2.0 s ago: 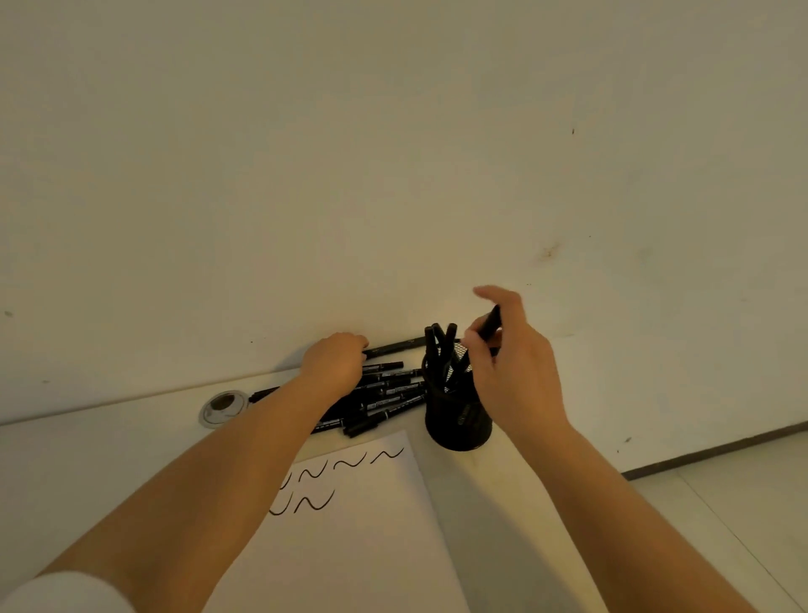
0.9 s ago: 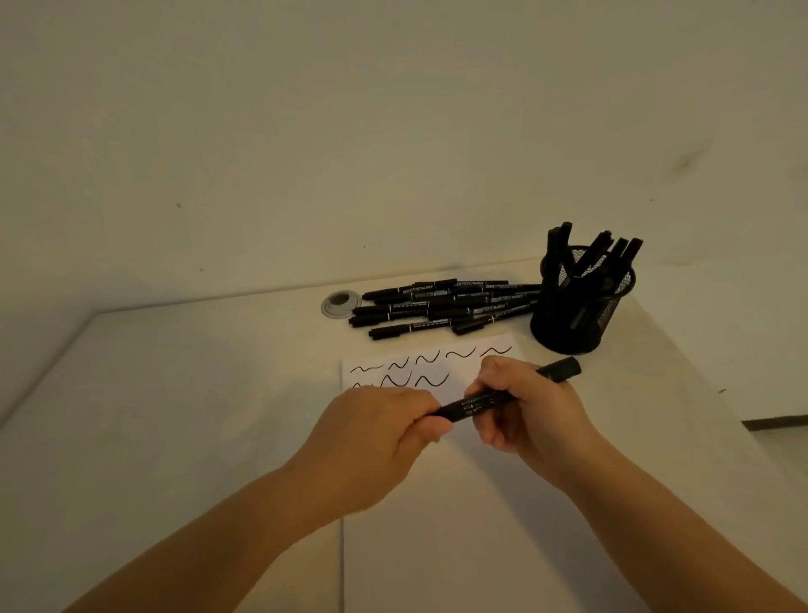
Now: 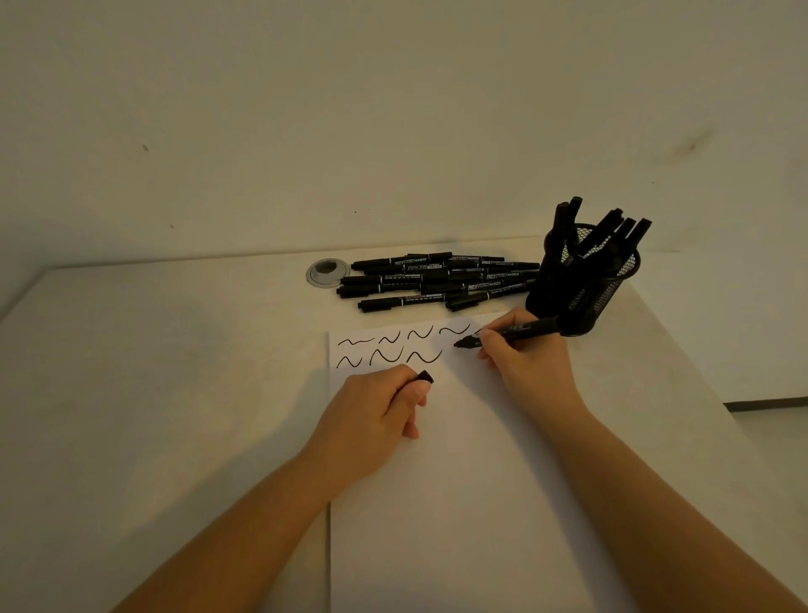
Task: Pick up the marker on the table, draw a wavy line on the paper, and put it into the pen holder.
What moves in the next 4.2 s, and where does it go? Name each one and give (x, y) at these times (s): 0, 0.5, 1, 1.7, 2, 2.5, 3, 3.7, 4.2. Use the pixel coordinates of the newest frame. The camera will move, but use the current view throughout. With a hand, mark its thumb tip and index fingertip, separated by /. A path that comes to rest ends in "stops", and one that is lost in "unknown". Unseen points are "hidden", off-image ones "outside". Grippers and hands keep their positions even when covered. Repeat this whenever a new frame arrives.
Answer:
thick black marker: (511, 334) (539, 327) (514, 355) (478, 365) (470, 360) (470, 366) (467, 373) (457, 317) (622, 189)
left hand: (422, 380)/(423, 408) (420, 377)/(423, 406) (429, 383)/(432, 399) (422, 384)/(426, 398) (418, 378)/(420, 401) (417, 369)/(407, 411) (408, 374)/(405, 413) (436, 304)/(432, 322) (434, 231)/(444, 238)
right hand: (486, 330)/(483, 333) (509, 320)/(509, 314) (505, 337)/(490, 353) (467, 361)/(464, 365) (465, 355)/(454, 359) (458, 368)/(450, 364) (445, 376)/(441, 369) (471, 335)/(478, 309) (607, 190)/(609, 166)

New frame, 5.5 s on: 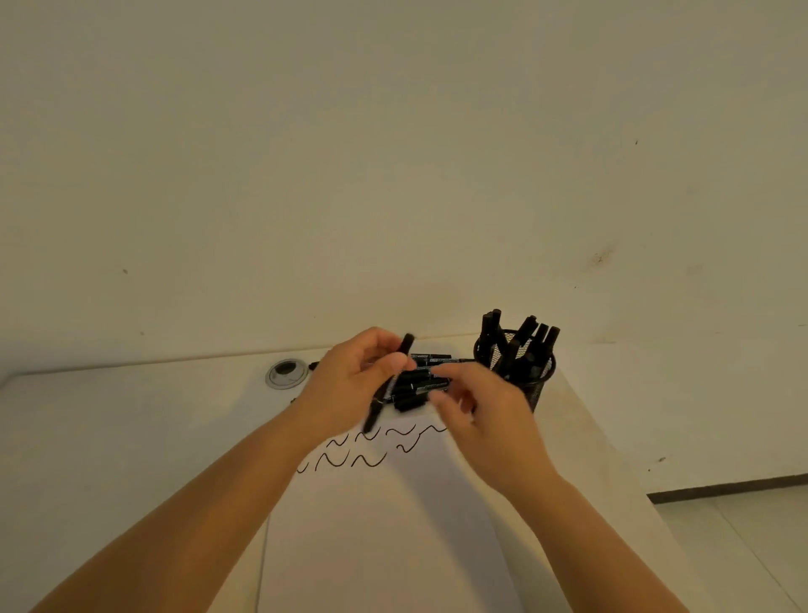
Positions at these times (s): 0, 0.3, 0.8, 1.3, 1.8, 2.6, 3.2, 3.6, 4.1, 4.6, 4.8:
black twin-tip marker: (388, 383) (430, 411) (455, 443) (467, 420) (484, 420) (467, 440) (434, 456) (422, 465) (420, 474) (402, 441) (415, 428)
left hand: (402, 353)/(411, 351) (411, 406)/(421, 381) (424, 458)/(419, 490) (372, 463)/(371, 460) (370, 470)/(370, 465) (369, 468)/(372, 467) (375, 477)/(373, 475) (373, 480)/(375, 476) (369, 482)/(375, 484) (373, 435)/(369, 442) (404, 416)/(398, 417)
right hand: (432, 386)/(426, 370) (397, 414)/(399, 438) (438, 425)/(432, 457) (438, 421)/(434, 430) (456, 421)/(453, 427) (447, 431)/(439, 438) (422, 447)/(421, 455) (397, 470)/(397, 466) (389, 485)/(389, 478) (406, 450)/(416, 432) (414, 448)/(417, 428)

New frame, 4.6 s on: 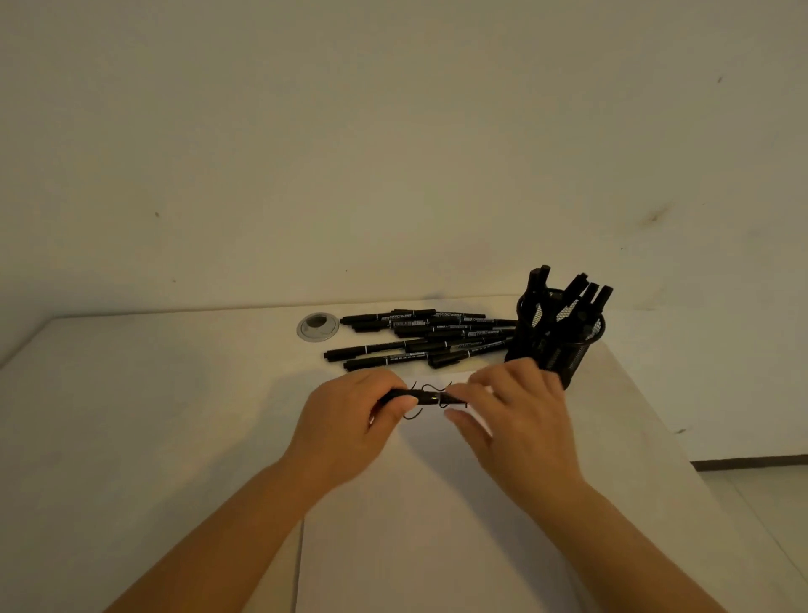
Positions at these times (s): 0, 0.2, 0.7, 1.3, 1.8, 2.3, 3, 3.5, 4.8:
black twin-tip marker: (442, 398) (457, 385) (580, 258) (567, 296) (552, 307) hidden hidden hidden hidden
black twin-tip marker: hidden hidden hidden hidden (409, 316) (427, 298) (397, 457) (367, 485) (376, 434)
left hand: (414, 390)/(407, 397) (449, 372)/(439, 374) (405, 310)/(410, 307) (406, 319)/(401, 317) (405, 315)/(400, 319) (417, 299)/(420, 301) (349, 481)/(346, 472) (310, 514)/(288, 573) (287, 486)/(321, 479)
right hand: (447, 407)/(456, 390) (453, 405)/(457, 386) (569, 247)/(585, 227) (555, 291)/(582, 235) (541, 304)/(547, 277) (525, 307)/(532, 279) (354, 432)/(343, 477) (324, 477)/(312, 516) (351, 439)/(339, 435)

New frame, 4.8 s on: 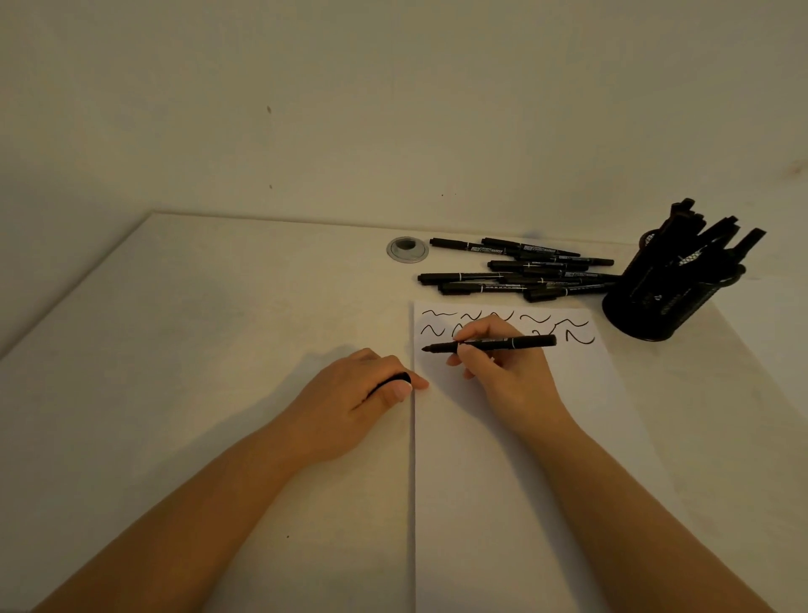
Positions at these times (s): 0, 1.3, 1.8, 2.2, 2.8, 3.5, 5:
black twin-tip marker: (490, 345) (519, 335) (484, 348) (473, 356) (468, 348) (582, 280) (704, 259)
black marker cap: (394, 380) (418, 364) hidden hidden hidden hidden hidden
left hand: (406, 377)/(431, 380) (438, 368)/(436, 376) (437, 370)/(438, 383) (433, 368)/(429, 387) (433, 363)/(437, 375) (581, 269)/(569, 261) (505, 242)/(493, 235)
right hand: (460, 348)/(454, 341) (501, 320)/(489, 335) (472, 340)/(473, 349) (447, 357)/(449, 361) (451, 347)/(448, 347) (560, 289)/(566, 276) (691, 245)/(696, 232)

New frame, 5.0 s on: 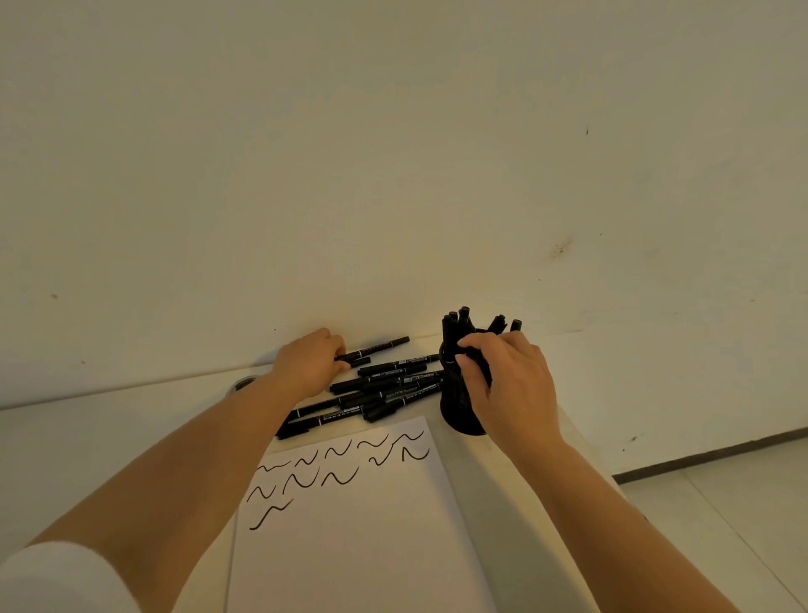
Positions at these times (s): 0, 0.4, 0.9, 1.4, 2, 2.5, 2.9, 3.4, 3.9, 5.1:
black twin-tip marker: (369, 350) (358, 347) (334, 445) (397, 435) (358, 481) (378, 475) (367, 480) (331, 513) (312, 526) (340, 506)
black marker cap: hidden hidden hidden (242, 544) (246, 516) (242, 517) (255, 531) (263, 546) hidden hidden
left hand: (349, 358)/(340, 351) (331, 360)/(325, 358) (308, 483)/(313, 495) (251, 539)/(252, 533) (245, 518)/(258, 515) (245, 517)/(259, 511) (260, 536)/(271, 521) (269, 551)/(284, 531) (279, 554)/(292, 539) (312, 498)/(319, 490)
right hand: (464, 356)/(465, 343) (444, 350)/(440, 333) (328, 422)/(314, 442) (388, 404)/(379, 443) (336, 476)/(333, 480) (355, 463)/(354, 466) (366, 455)/(347, 474) (342, 488)/(337, 504) (309, 518)/(305, 525) (345, 513)/(343, 494)

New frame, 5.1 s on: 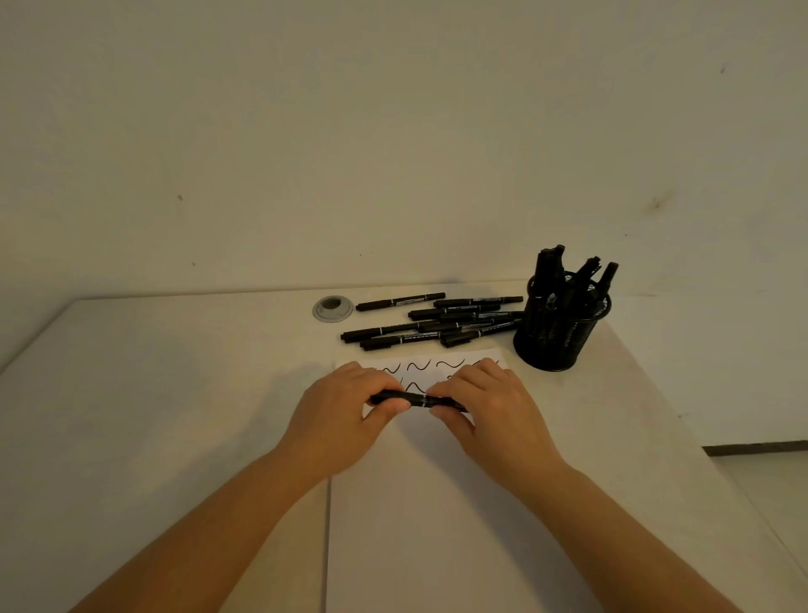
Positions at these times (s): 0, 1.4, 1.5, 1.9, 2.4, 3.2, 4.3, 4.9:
black twin-tip marker: (436, 401) (586, 283) (579, 291) (580, 305) hidden hidden hidden hidden
black twin-tip marker: (478, 301) (456, 305) (453, 303) (444, 295) (463, 304) (469, 373) (527, 357) (481, 384)
left hand: (406, 394)/(410, 390) (429, 306)/(426, 304) (429, 304)/(425, 300) (414, 298)/(410, 296) (426, 333)/(432, 331) (435, 396)/(437, 396) (396, 412)/(398, 415) (398, 419)/(397, 417)
right hand: (433, 411)/(433, 395) (577, 286)/(593, 239) (572, 292)/(583, 249) (571, 300)/(576, 275) (511, 328)/(505, 319) (451, 364)/(429, 391) (487, 353)/(487, 362) (446, 388)/(445, 390)

